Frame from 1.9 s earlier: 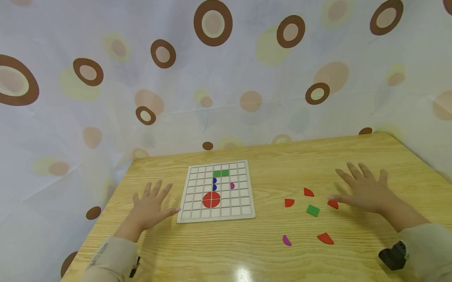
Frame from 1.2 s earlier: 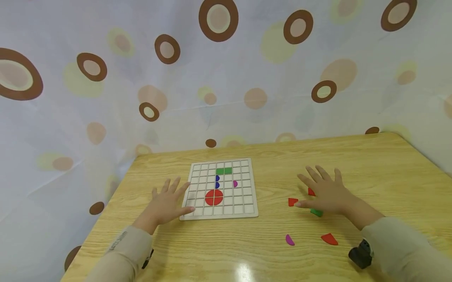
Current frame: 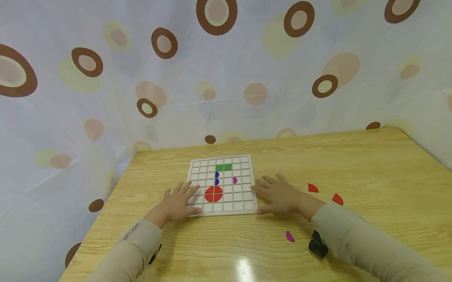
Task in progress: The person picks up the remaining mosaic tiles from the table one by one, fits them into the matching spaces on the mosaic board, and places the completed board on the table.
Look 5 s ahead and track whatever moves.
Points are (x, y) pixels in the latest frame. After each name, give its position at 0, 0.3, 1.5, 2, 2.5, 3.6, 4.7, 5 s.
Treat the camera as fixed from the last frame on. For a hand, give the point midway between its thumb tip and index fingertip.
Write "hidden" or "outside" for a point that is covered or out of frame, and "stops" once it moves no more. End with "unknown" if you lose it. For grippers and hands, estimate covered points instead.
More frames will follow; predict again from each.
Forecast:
white gridded mosaic board: (220, 185) (220, 185) (220, 185) (222, 186) (226, 188) hidden (248, 193) (248, 193)

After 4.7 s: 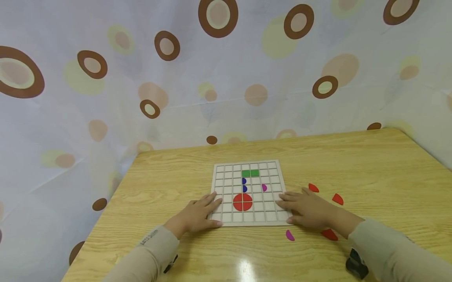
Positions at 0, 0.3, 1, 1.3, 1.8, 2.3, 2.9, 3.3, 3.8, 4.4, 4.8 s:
red quarter-circle tile: (330, 235) (330, 235) (330, 235) (330, 235) (330, 235) (330, 235) (328, 233) (327, 233) (327, 234) (321, 230) (308, 224)
right hand: (284, 208) (286, 209) (295, 206) (303, 205) (314, 213) (323, 223) (327, 230) (328, 231) (327, 231) (321, 227) (310, 220)

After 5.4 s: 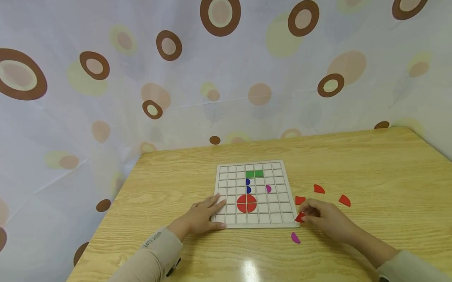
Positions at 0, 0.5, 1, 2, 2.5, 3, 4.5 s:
red quarter-circle tile: (301, 218) (292, 213) (283, 208) (275, 206) stops
right hand: (302, 213) (294, 207) (284, 202) (277, 200) stops

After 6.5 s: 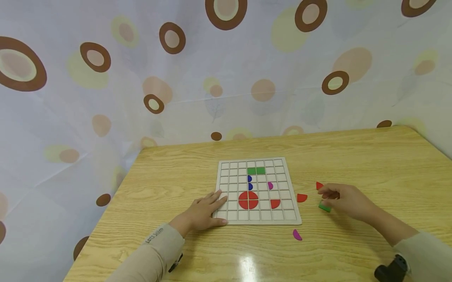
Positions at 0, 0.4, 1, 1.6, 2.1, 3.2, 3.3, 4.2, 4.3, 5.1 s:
red quarter-circle tile: hidden hidden (345, 197) (345, 197) (347, 197) (335, 193) (333, 193) (310, 195) (307, 194) (293, 193)
right hand: (320, 195) (334, 193) (343, 193) (343, 195) (343, 196) (333, 190) (332, 190) (309, 192) (307, 192) (293, 192)

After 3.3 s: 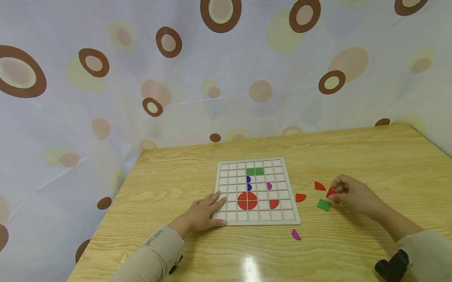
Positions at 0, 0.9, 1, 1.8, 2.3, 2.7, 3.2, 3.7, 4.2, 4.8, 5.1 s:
red quarter-circle tile: (331, 192) (308, 194) (305, 194) (292, 193) (282, 194) (273, 195) (267, 200) (265, 202) stops
right hand: (330, 189) (308, 192) (305, 191) (291, 192) (283, 192) (277, 193) (270, 195) (266, 198) stops

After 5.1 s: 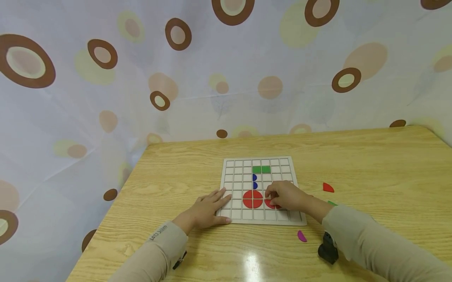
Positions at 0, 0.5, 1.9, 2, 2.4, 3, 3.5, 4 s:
right hand: (271, 198) (273, 196) (303, 192) (306, 191) (316, 186) (327, 183) stops

